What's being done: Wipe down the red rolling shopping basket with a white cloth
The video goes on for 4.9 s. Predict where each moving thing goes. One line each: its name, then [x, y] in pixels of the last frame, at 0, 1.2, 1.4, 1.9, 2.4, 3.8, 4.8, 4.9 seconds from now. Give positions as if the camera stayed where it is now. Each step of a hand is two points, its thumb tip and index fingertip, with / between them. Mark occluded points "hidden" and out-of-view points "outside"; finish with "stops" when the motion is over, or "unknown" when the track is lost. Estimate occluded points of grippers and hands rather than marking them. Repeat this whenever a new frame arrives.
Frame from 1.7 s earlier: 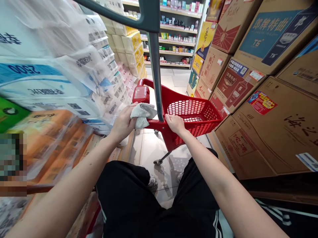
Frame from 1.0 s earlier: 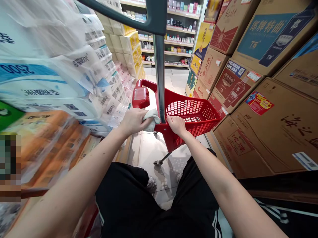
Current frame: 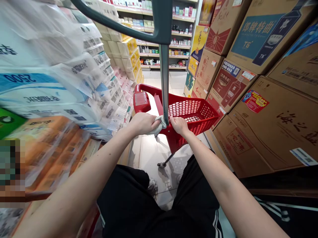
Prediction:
white cloth: [159, 124] [158, 123] [159, 123] [161, 121] [164, 119] [153, 116] [147, 111] [145, 110]
left hand: [160, 121]/[152, 125] [162, 118]/[154, 123] [162, 117]/[155, 122] [163, 114]/[156, 119] [164, 112]/[159, 117] [151, 114]/[151, 117] [147, 110]/[147, 112] [145, 109]/[146, 110]
right hand: [171, 117]/[170, 124] [168, 115]/[169, 124] [168, 115]/[170, 123] [171, 114]/[171, 122] [169, 116]/[166, 116] [159, 118]/[162, 119] stops

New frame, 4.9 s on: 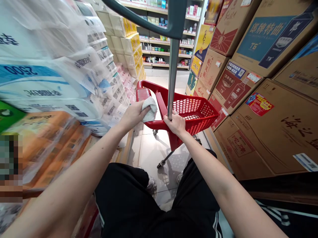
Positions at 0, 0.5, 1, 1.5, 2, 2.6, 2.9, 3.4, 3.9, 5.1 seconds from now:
white cloth: [150, 108] [154, 118] [160, 118] [170, 118] [171, 118] [164, 111] [164, 112] [165, 114] [162, 111] [173, 117]
left hand: [150, 108]/[151, 108] [152, 120]/[154, 120] [160, 118]/[155, 121] [171, 119]/[165, 121] [171, 119]/[168, 121] [164, 112]/[161, 115] [164, 113]/[162, 117] [165, 115]/[163, 117] [162, 111]/[159, 114] [174, 117]/[171, 120]
right hand: [165, 116]/[166, 118] [165, 116]/[166, 118] [165, 117]/[167, 117] [174, 116]/[174, 117] [177, 116]/[176, 117] [174, 114]/[173, 116] [175, 114]/[174, 116] [175, 114]/[174, 116] [175, 115]/[173, 116] [182, 116]/[178, 118]

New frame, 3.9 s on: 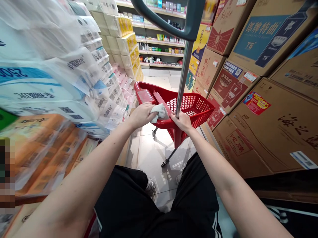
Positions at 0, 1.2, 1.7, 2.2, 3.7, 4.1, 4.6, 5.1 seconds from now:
red rolling shopping basket: [176, 109] [171, 109] [170, 109] [169, 109] stops
white cloth: [158, 112] [170, 118] [168, 117] [170, 118] [161, 117] [162, 112] stops
left hand: [158, 112]/[156, 115] [171, 118]/[168, 121] [169, 117]/[166, 121] [169, 120]/[167, 121] [159, 120]/[164, 113] [162, 113]/[165, 110] [161, 114]/[165, 113] [160, 112]/[164, 110]
right hand: [172, 115]/[171, 117] [179, 116]/[175, 119] unknown

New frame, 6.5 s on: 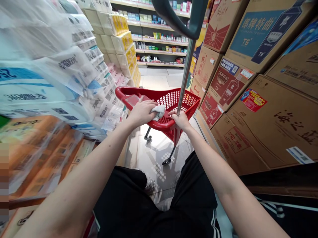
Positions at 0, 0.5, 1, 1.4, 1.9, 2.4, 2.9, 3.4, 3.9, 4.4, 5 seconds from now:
white cloth: [158, 111] [157, 104] [159, 111] [157, 106] [155, 102] [153, 99] [156, 106] [149, 99] [153, 103] [157, 108] [160, 111]
left hand: [156, 112]/[160, 111] [154, 105]/[153, 105] [154, 112]/[160, 109] [154, 107]/[154, 108] [152, 102]/[151, 103] [151, 99]/[148, 100] [154, 103]/[156, 103] [148, 98]/[146, 100] [152, 103]/[152, 104] [156, 109]/[158, 109] [158, 111]/[158, 112]

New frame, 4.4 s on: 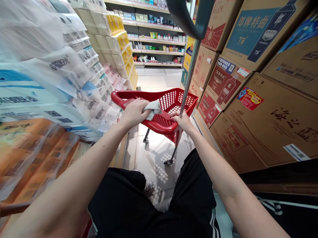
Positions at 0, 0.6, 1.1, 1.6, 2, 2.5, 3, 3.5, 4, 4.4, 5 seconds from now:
white cloth: [153, 108] [156, 111] [156, 112] [158, 114] [159, 111] [152, 103] [146, 99] [147, 101] [145, 103] [144, 106] [144, 103]
left hand: [152, 110]/[153, 110] [154, 112]/[154, 113] [154, 113]/[153, 114] [156, 114]/[155, 116] [158, 112]/[157, 112] [152, 101]/[148, 105] [146, 99]/[142, 100] [148, 100]/[145, 101] [146, 102]/[143, 107] [145, 105]/[142, 111] [143, 101]/[139, 107]
right hand: [176, 118]/[170, 116] [175, 118]/[170, 117] [175, 121]/[169, 119] [177, 121]/[171, 120] [178, 121]/[171, 119] [179, 120]/[172, 118] [180, 120]/[174, 119] [185, 120]/[178, 117] [185, 119]/[179, 116] [183, 115]/[181, 113] [190, 110]/[197, 99]

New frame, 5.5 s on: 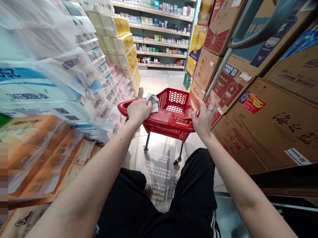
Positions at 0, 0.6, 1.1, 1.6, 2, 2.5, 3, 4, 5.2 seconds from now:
white cloth: [153, 102] [152, 102] [149, 101] [146, 103] [144, 102] [143, 104] [149, 103] [169, 110] [151, 104]
left hand: [151, 100]/[147, 106] [151, 100]/[147, 105] [148, 100]/[144, 106] [145, 101]/[142, 107] [142, 101]/[142, 107] [142, 103]/[141, 107] [148, 102]/[143, 108] [169, 111]/[167, 112] [150, 104]/[148, 106]
right hand: [198, 110]/[199, 96] [188, 115]/[183, 114] [185, 115]/[183, 118] [185, 115]/[182, 118] [185, 114]/[182, 117] [186, 114]/[182, 117] [187, 114]/[183, 115] [185, 113]/[182, 116] [184, 113]/[181, 117]

